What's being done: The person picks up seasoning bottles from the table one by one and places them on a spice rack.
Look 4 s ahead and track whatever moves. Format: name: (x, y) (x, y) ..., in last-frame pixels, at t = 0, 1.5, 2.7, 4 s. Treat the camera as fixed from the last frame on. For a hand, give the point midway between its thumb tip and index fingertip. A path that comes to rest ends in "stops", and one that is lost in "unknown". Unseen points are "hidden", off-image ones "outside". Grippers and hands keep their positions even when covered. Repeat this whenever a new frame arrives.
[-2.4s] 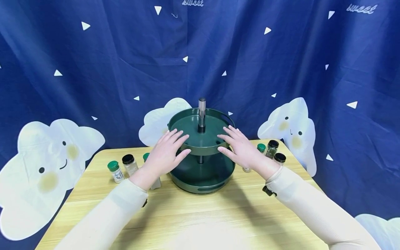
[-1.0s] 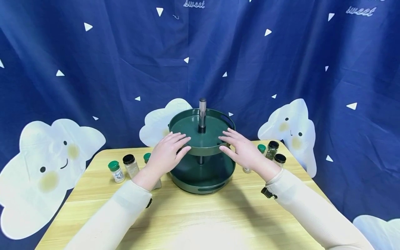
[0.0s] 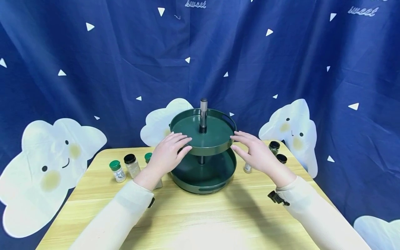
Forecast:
right hand: (231, 143) (248, 148) (248, 151) (247, 156)

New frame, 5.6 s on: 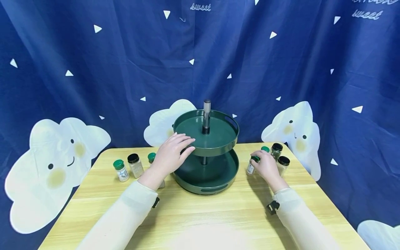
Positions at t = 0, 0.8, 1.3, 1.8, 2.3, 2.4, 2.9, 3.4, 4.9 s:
small seasoning bottle with green cap: (252, 165) (252, 163) (253, 161) (252, 159) (253, 156) (253, 155) (252, 150) (253, 143) (248, 126)
right hand: (251, 158) (252, 154) (251, 151) (252, 149) (252, 145) (251, 144) (251, 139) (253, 131) (248, 112)

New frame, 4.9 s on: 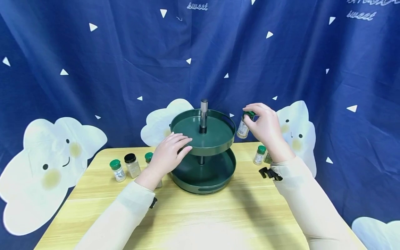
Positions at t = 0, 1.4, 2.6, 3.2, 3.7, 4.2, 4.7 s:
small seasoning bottle with green cap: (245, 125) (226, 118) hidden (215, 124) stops
right hand: (245, 112) (224, 105) unknown

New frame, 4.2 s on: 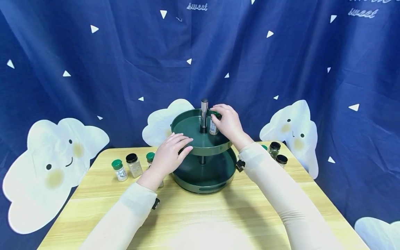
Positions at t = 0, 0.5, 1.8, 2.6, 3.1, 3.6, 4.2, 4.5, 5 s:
right hand: (210, 112) (212, 112) (216, 114) (218, 116) (219, 116) (223, 118) (227, 123) (229, 126) (235, 131)

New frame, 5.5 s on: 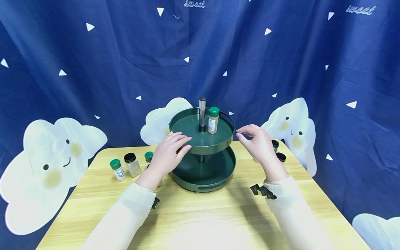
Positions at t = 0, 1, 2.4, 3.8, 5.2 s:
right hand: (237, 133) (247, 137) (262, 142) (271, 148) (275, 154)

